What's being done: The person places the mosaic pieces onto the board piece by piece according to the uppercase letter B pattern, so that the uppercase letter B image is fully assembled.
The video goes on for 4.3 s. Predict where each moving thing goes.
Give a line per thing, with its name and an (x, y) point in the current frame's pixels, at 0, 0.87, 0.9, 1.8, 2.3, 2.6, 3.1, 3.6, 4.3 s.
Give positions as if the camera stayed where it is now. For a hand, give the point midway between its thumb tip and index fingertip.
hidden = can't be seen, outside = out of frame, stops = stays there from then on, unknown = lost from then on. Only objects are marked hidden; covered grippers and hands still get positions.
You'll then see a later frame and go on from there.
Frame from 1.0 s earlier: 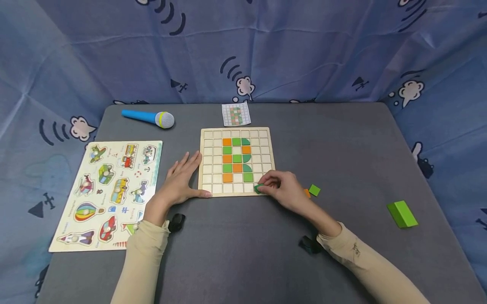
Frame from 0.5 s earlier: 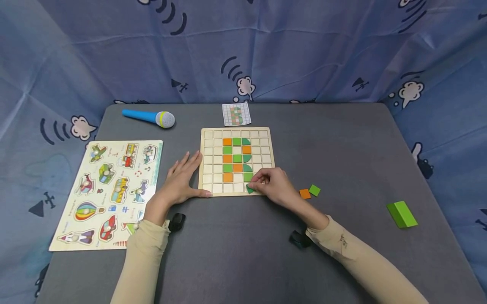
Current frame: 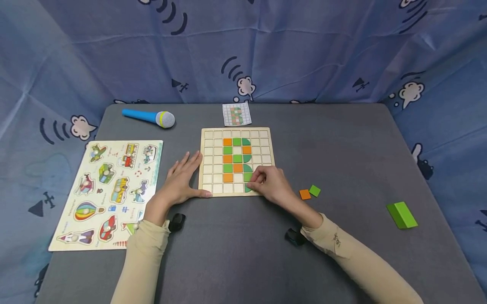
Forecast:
orange square tile: (305, 194) hidden hidden (296, 192) (277, 187) (259, 186) (240, 187) stops
right hand: (257, 184) (286, 184) (288, 185) (306, 194) (288, 190) (270, 189) (252, 188) (252, 188) (286, 192)

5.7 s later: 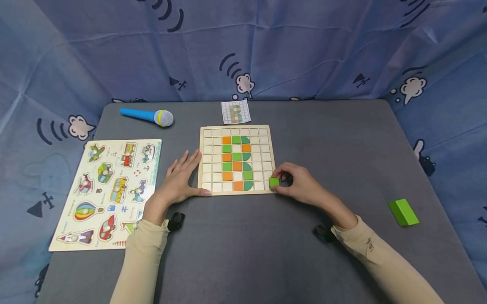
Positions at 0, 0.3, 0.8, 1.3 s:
light green square tile: (275, 182) (258, 181) (238, 184) (229, 186)
right hand: (280, 184) (264, 182) (245, 186) (237, 188)

